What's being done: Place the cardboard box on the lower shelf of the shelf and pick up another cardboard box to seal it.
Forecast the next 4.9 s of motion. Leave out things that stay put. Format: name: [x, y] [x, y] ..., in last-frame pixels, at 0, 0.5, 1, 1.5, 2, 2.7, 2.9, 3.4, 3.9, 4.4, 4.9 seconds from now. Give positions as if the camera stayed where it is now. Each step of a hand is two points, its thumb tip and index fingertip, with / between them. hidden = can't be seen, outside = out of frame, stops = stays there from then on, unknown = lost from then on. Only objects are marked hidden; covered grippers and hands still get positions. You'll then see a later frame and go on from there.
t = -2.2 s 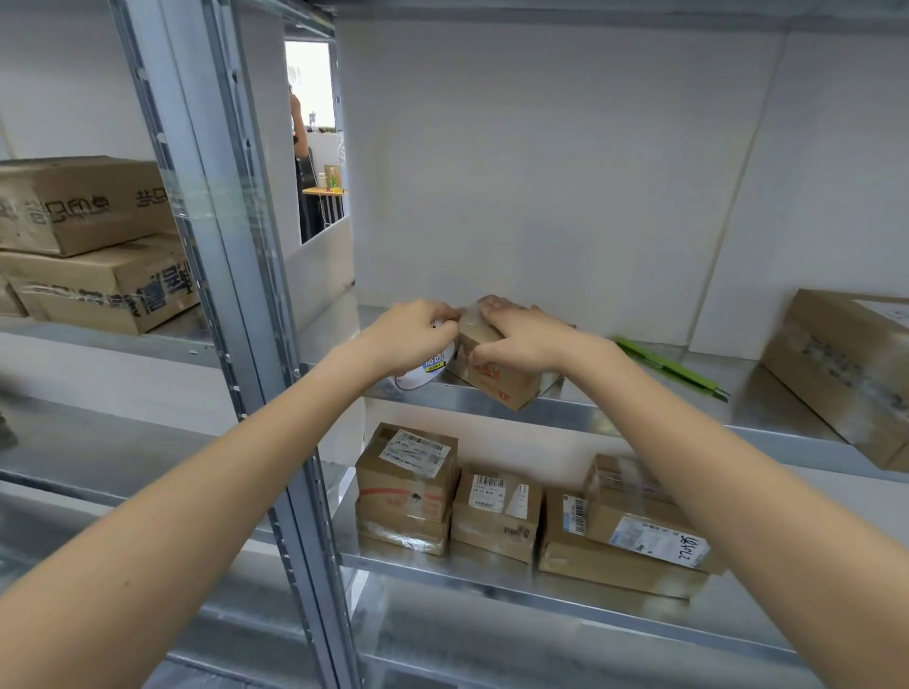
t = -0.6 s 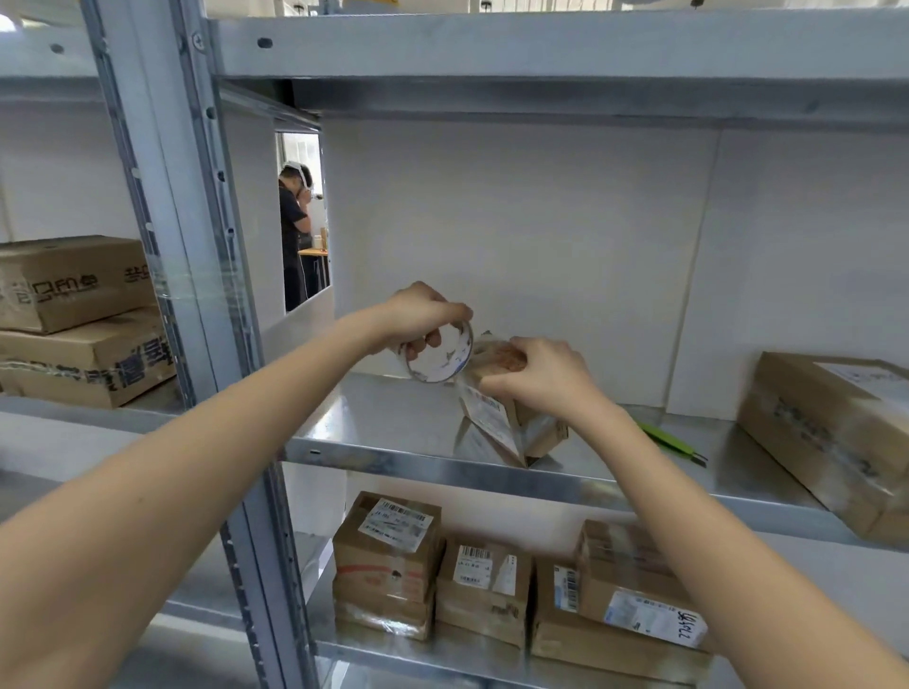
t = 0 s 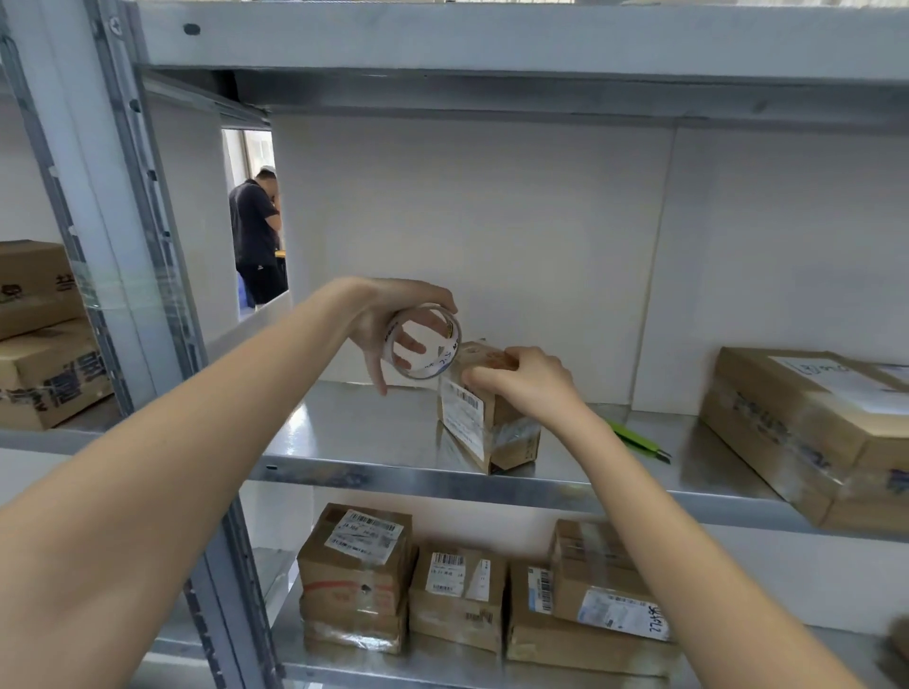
roll of clear tape: [420, 341] [419, 343] [420, 343] [424, 341] [421, 355] [419, 364] [419, 366] [416, 376] [400, 384] [409, 372] [388, 359]
green utility knife: [633, 438] [633, 438] [585, 329] [525, 294] [528, 296] [597, 438] stops
left hand: [459, 321]/[446, 343] [454, 329]/[446, 349] [456, 330]/[449, 350] [459, 326]/[454, 348] [453, 335]/[448, 357] [447, 337]/[447, 358] [446, 338]/[451, 360] [442, 342]/[448, 361] [412, 339]/[435, 347] [424, 351]/[433, 356] [414, 341]/[416, 338]
right hand: [463, 371]/[486, 378] [571, 386]/[601, 388] [580, 336]/[593, 350] [518, 292]/[508, 309] [522, 297]/[513, 315] [558, 367]/[580, 381] [443, 363]/[478, 364] [475, 367]/[468, 361] [433, 325]/[437, 323] [416, 320]/[416, 317] [421, 334]/[422, 344]

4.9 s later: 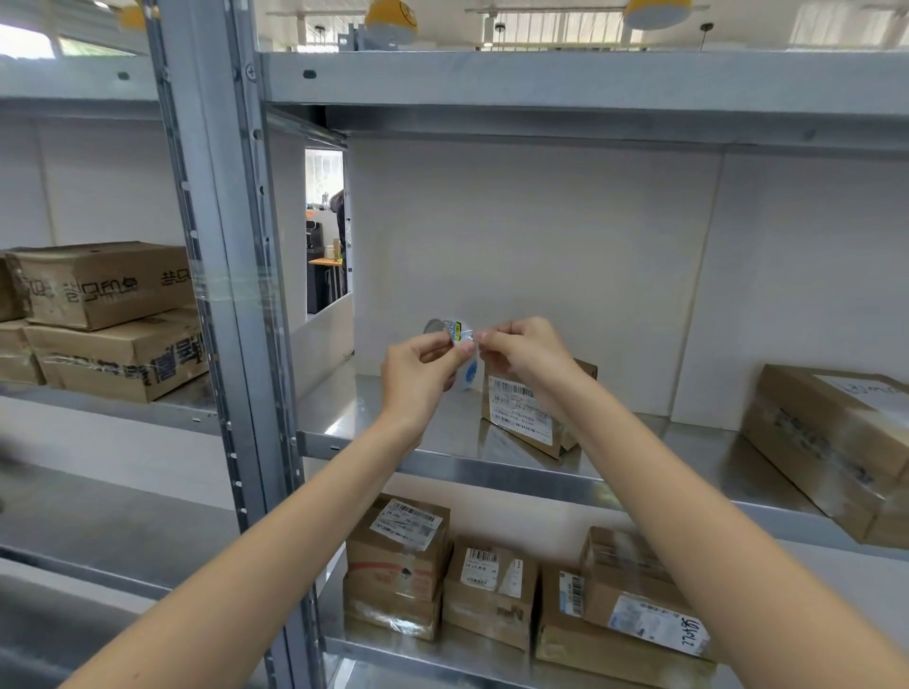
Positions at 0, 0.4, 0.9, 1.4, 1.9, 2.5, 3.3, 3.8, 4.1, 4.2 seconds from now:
small cardboard box: [534, 405] [534, 405] [539, 396] [544, 402] [545, 401] [549, 421] [544, 417] [537, 389] stops
roll of clear tape: [452, 352] [454, 354] [378, 403] stops
left hand: [471, 340]/[473, 337] [465, 339]/[470, 342] [396, 405]/[396, 413] [496, 349]/[514, 354] [489, 351]/[521, 367] [494, 378]/[523, 394] [495, 377]/[521, 397] [503, 342]/[513, 353] [497, 339]/[516, 353] [499, 338]/[521, 356]
right hand: [476, 334]/[475, 344] [469, 334]/[484, 351] [539, 384]/[565, 366] [495, 400]/[504, 333] [506, 413]/[512, 364] [498, 445]/[516, 376] [531, 486]/[553, 385] [510, 402]/[512, 322] [516, 417]/[510, 344] [525, 422]/[514, 349]

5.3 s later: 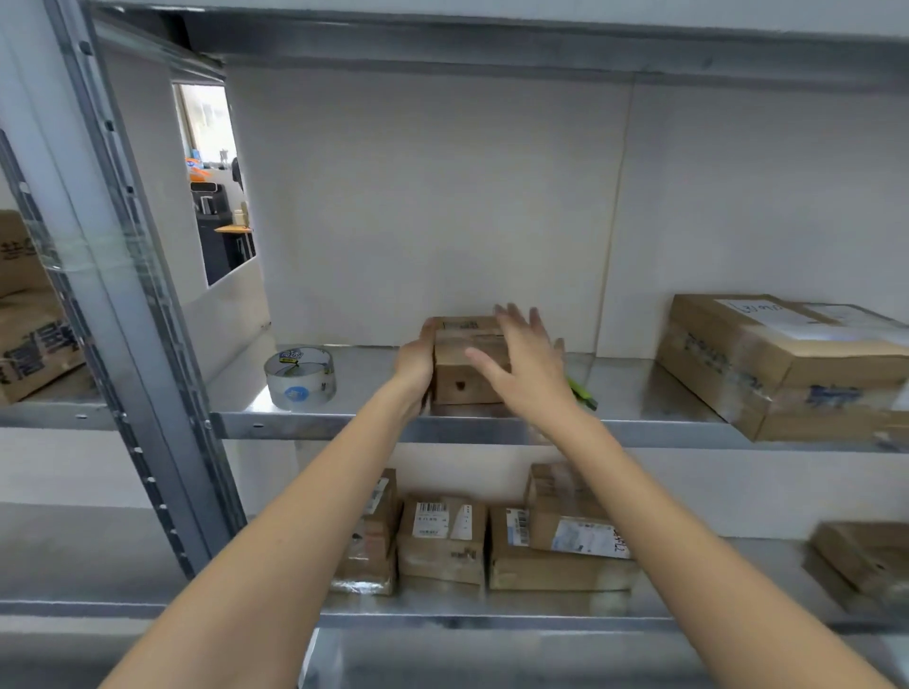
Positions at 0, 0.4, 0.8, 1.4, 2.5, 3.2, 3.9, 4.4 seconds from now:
small cardboard box: [480, 361] [479, 367] [500, 449] [461, 507] [442, 499] stops
larger cardboard box with blue print: [774, 364] [774, 364] [774, 364] [774, 364] [774, 364] [774, 364] [784, 363] [660, 369]
left hand: [431, 308]/[451, 347] [418, 350]/[442, 350] [426, 478]/[425, 441] [426, 522]/[420, 505] [477, 551]/[484, 553] [762, 420]/[776, 411] [884, 352]/[807, 333] [695, 334]/[600, 323]
right hand: [465, 345]/[496, 303] [511, 354]/[530, 363] [542, 484]/[547, 458] [494, 515]/[508, 515] [522, 515]/[510, 525] outside [891, 385]/[886, 361] [804, 389]/[773, 374]

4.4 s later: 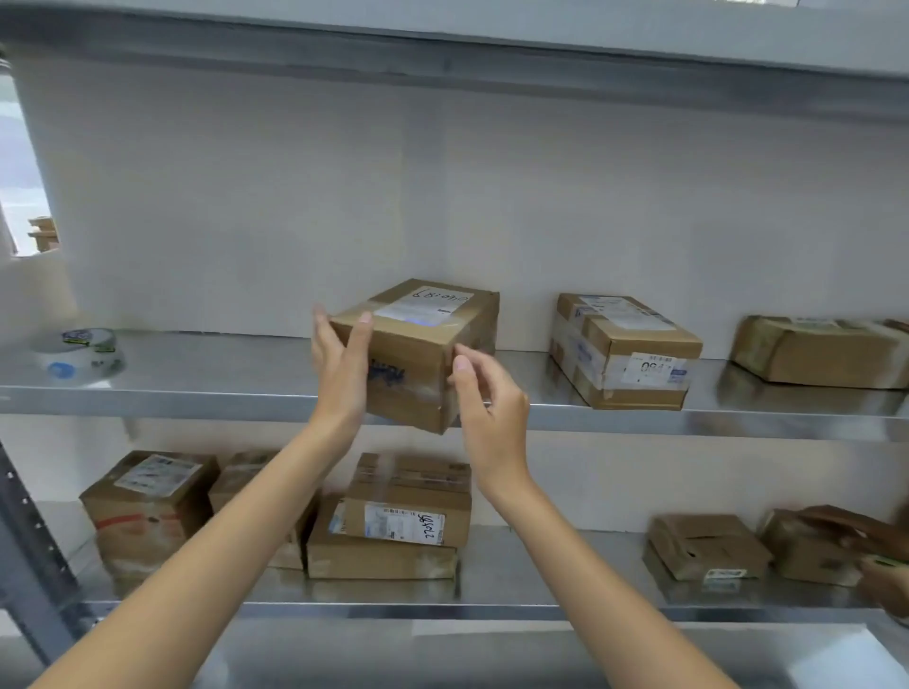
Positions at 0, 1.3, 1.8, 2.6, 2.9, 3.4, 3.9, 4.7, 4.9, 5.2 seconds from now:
larger cardboard box with blue print: [416, 351] [225, 324] [238, 300] [240, 311] [230, 301] [229, 318] [231, 314] [225, 294] [207, 298] [214, 324]
left hand: [371, 307]/[318, 300] [99, 271]/[128, 275] [114, 316]/[131, 283] [86, 277]/[164, 288] [65, 268]/[150, 284] [81, 281]/[144, 300] [115, 291]/[148, 282] [127, 311]/[135, 273] [92, 286]/[131, 274] [86, 273]/[158, 294]
right hand: [461, 358]/[451, 347] [273, 287]/[262, 288] [255, 325]/[269, 319] [275, 284]/[289, 290] [268, 282]/[282, 295] [254, 281]/[286, 295] [245, 293]/[294, 297] [263, 307]/[290, 285] [243, 287]/[274, 289] [259, 293]/[275, 302]

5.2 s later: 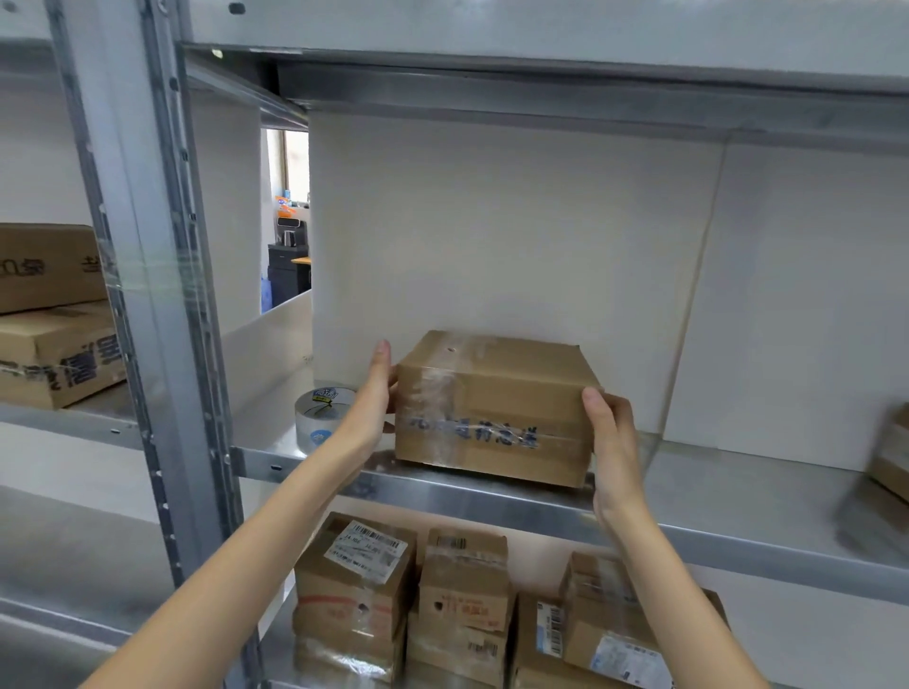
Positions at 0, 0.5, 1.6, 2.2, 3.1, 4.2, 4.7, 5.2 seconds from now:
roll of clear tape: [325, 419] [325, 419] [380, 329] [437, 389] [444, 453] [450, 464] [399, 452] [385, 458]
left hand: [383, 341]/[424, 361] [394, 348]/[418, 360] [368, 291]/[390, 315] [441, 371]/[456, 424] [450, 414]/[477, 462] [466, 440]/[428, 379] [437, 408]/[432, 360] [421, 418]/[425, 366]
right hand: [581, 384]/[579, 391] [590, 382]/[596, 396] [395, 297]/[393, 294] [489, 230]/[503, 235] [469, 302]/[476, 306] [475, 332]/[481, 344] [480, 345]/[493, 335] [474, 333]/[499, 324]

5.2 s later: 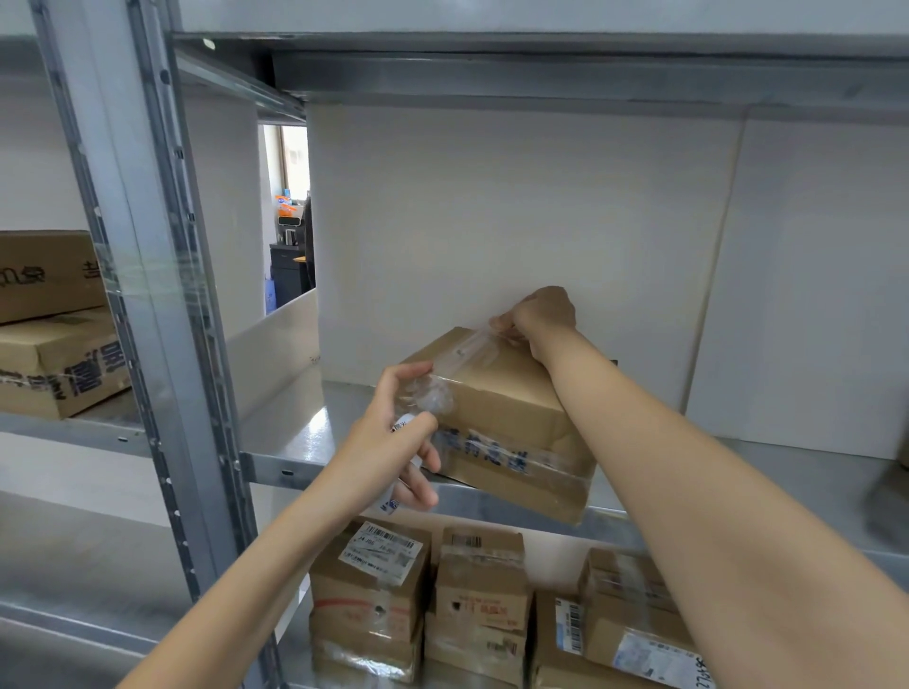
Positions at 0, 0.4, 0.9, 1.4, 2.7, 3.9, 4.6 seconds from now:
roll of clear tape: [399, 460] [401, 460] [401, 463] [399, 459] [405, 445] [417, 482] [432, 350]
left hand: [435, 418]/[437, 364] [435, 419]/[440, 363] [429, 424]/[437, 367] [430, 418]/[438, 363] [461, 419]/[413, 330] [419, 455]/[425, 510] [422, 325]/[441, 380]
right hand: [485, 327]/[510, 317] [506, 320]/[509, 315] [479, 281]/[485, 314] [486, 307]/[493, 323] [459, 397]/[416, 351] [514, 511]/[490, 357] [497, 436]/[502, 294]

